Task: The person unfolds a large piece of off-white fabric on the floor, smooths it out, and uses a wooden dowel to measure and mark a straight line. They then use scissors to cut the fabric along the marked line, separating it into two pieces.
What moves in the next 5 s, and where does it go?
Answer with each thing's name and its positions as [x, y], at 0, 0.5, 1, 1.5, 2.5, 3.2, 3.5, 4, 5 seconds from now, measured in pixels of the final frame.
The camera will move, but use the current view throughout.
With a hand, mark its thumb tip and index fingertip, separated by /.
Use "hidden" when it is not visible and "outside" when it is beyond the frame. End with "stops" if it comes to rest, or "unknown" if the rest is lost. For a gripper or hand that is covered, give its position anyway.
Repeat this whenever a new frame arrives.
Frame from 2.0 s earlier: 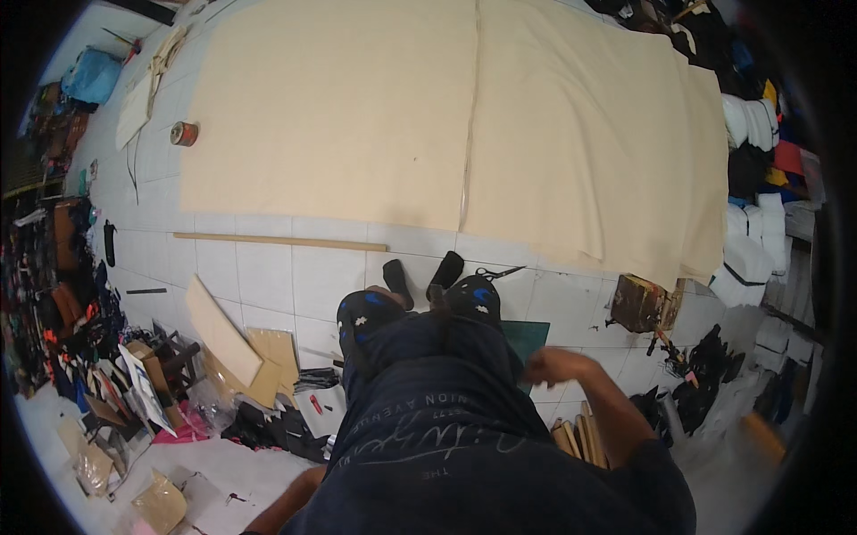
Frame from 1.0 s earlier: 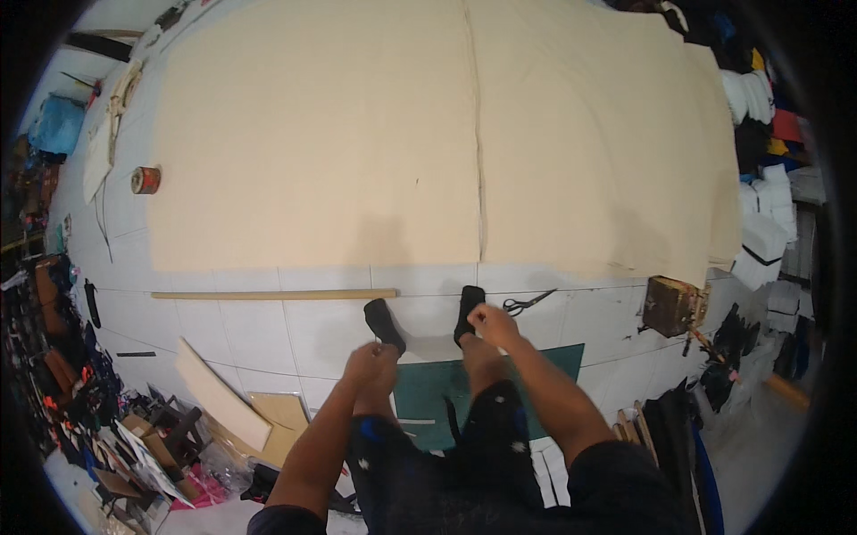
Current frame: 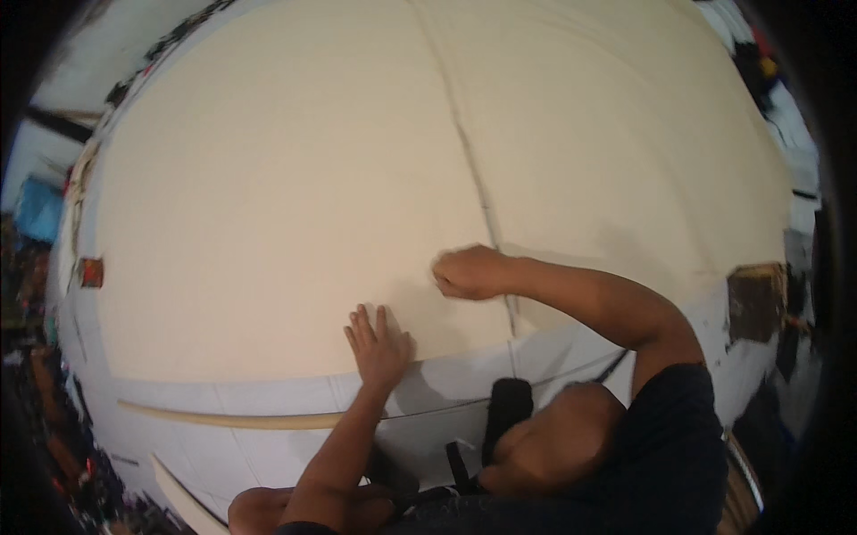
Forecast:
long off-white fabric sheet: [623, 147] [626, 142] [667, 143] [666, 217] stops
stack of cut off-white fabric sheets: [288, 201] [288, 201] [288, 201] [288, 201] [302, 182] [284, 183] stops
left hand: [404, 337]/[378, 308] [438, 344]/[415, 309] [440, 341]/[419, 307] [458, 342]/[450, 311] [480, 299]/[459, 307] [458, 303]/[449, 303] stops
right hand: [440, 286]/[452, 280] [526, 316]/[546, 283] [672, 241]/[663, 249] [492, 327]/[510, 305] [476, 331]/[478, 319] [457, 325]/[458, 315] [470, 314]/[483, 295] [464, 323]/[468, 317] [475, 318]/[477, 318]

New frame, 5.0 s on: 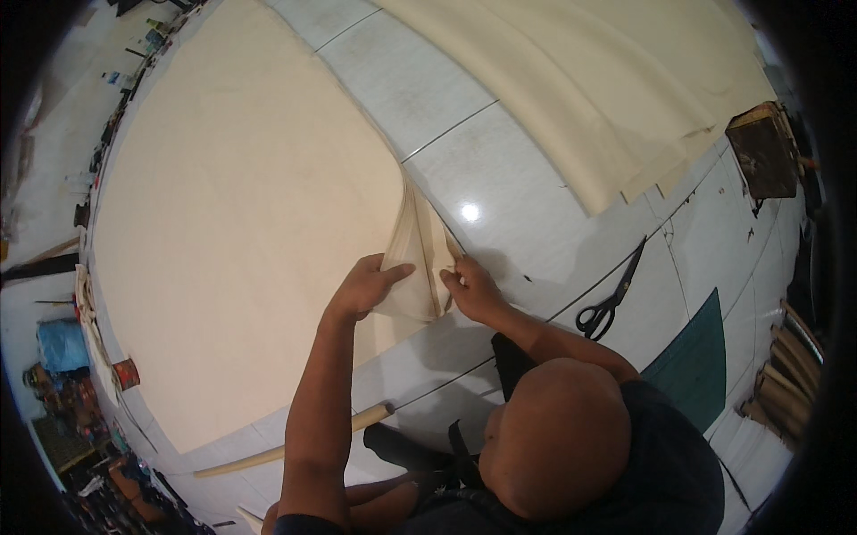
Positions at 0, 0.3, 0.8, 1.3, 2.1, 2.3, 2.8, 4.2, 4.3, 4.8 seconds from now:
right hand: [438, 273]/[445, 271] [415, 295]/[438, 281] [443, 266]/[448, 265] [432, 285]/[440, 282] [426, 290]/[441, 284] [441, 279]/[447, 271] [429, 283]/[441, 277] [439, 275]/[444, 266] [428, 276]/[438, 268] [438, 274]/[444, 267]

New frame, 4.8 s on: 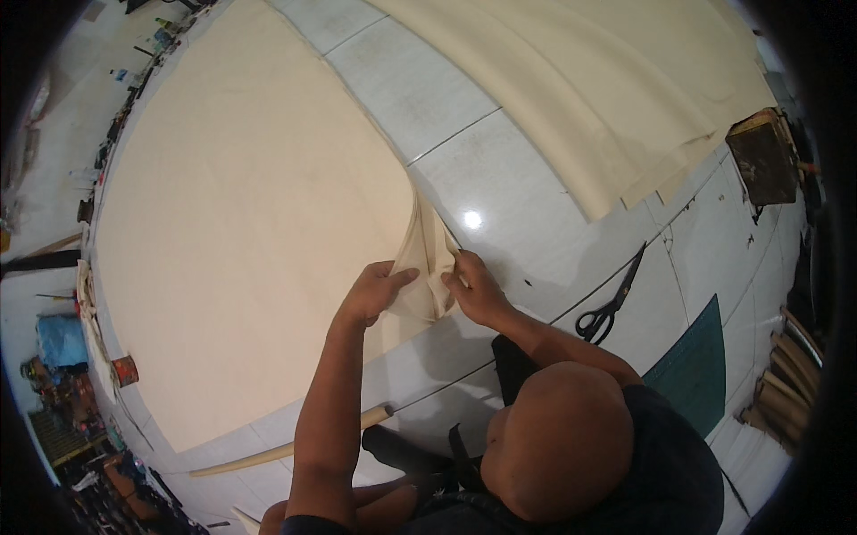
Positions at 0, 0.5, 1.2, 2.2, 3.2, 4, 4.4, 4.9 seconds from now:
long off-white fabric sheet: [603, 83] [603, 83] [603, 83] [603, 83] [603, 83] [603, 83] [603, 83] [578, 48]
stack of cut off-white fabric sheets: [249, 221] [250, 219] [248, 220] [248, 220] [248, 221] [249, 225] [264, 233] [264, 233]
left hand: [415, 271]/[418, 276] [417, 270]/[421, 278] [415, 272]/[420, 278] [416, 276]/[420, 283] [414, 276]/[418, 284] [414, 271]/[421, 276] [458, 295]/[448, 274] [453, 304]/[448, 283]
right hand: [440, 277]/[446, 271] [438, 285]/[446, 281] [439, 285]/[445, 276] [425, 294]/[440, 283] [439, 281]/[450, 274] [459, 274]/[471, 252] [550, 117]/[571, 103] [567, 105]/[577, 115]

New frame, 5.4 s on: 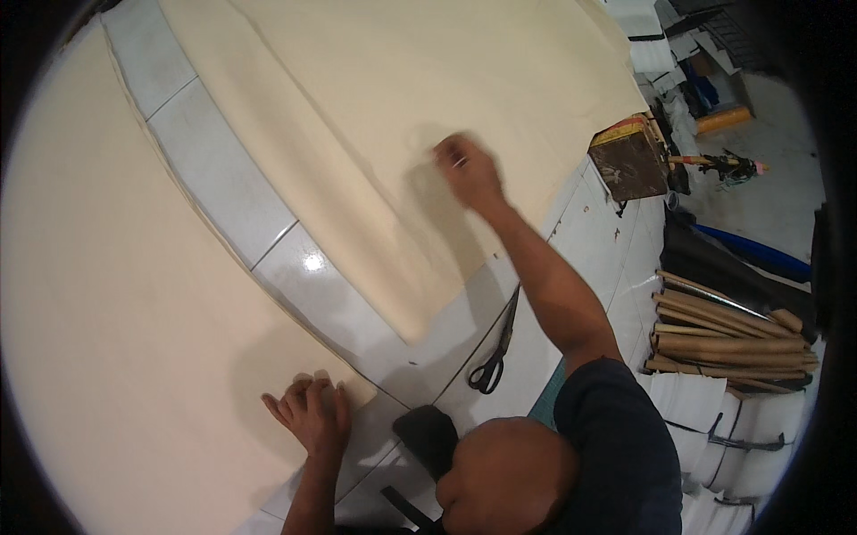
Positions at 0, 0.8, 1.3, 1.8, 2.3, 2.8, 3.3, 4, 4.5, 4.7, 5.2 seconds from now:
long off-white fabric sheet: [422, 127] [409, 99] [326, 94] outside hidden hidden hidden hidden hidden hidden hidden
left hand: [336, 393]/[322, 384] [339, 394]/[320, 379] [294, 500]/[275, 475] outside outside unknown
right hand: [437, 155]/[445, 150] [267, 226]/[295, 201] [257, 287]/[260, 254] outside unknown

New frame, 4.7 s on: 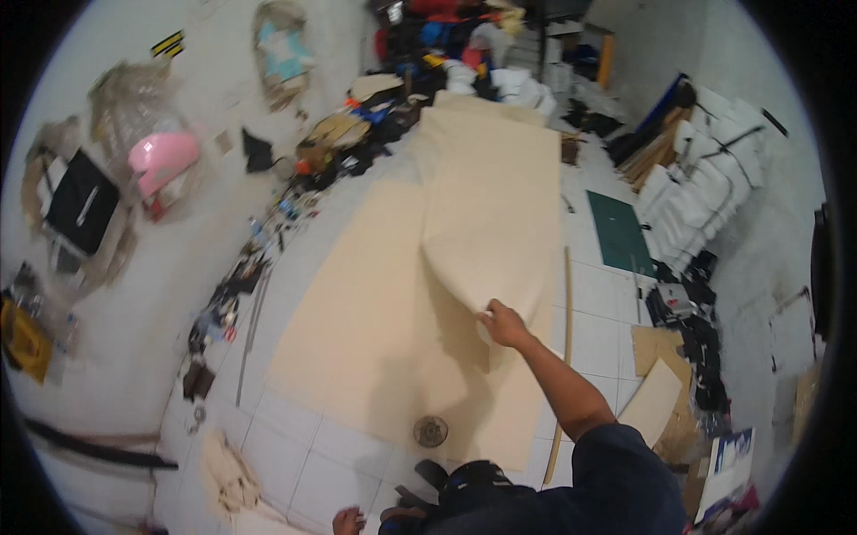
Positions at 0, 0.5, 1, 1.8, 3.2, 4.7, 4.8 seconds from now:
long off-white fabric sheet: [491, 214] [436, 191] [482, 220] [432, 347] [385, 365] [367, 353] [369, 354]
left hand: [352, 508]/[357, 508] [523, 247]/[529, 242] [384, 232]/[389, 231] [363, 417]/[351, 409] [284, 402]/[279, 397] [268, 389]/[263, 392] [267, 387]/[264, 389]
right hand: [479, 315]/[490, 311] [475, 190]/[493, 197] [593, 274]/[603, 280] [503, 452]/[505, 443] [517, 458]/[521, 457] stops

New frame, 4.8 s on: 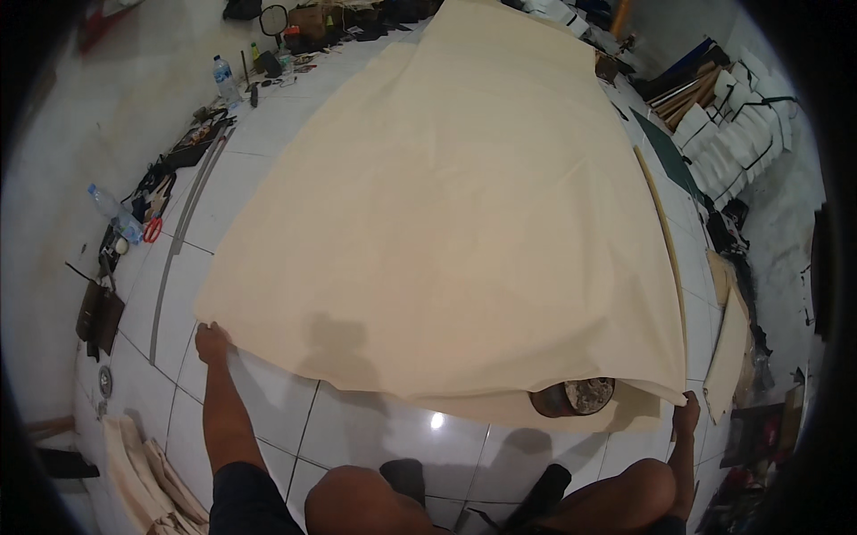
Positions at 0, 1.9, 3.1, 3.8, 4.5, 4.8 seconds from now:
long off-white fabric sheet: [462, 218] [526, 236] [601, 182] [535, 223] [526, 210] [527, 220]
left hand: [214, 321]/[209, 327] [181, 262]/[185, 262] [220, 153]/[227, 154] [276, 309]/[261, 299] [332, 327]/[343, 338] [367, 339]/[375, 350]
right hand: [681, 399]/[684, 396] [673, 394]/[677, 387] [745, 269]/[750, 272] [647, 405]/[652, 398] [585, 391]/[599, 370] [578, 391]/[589, 379]

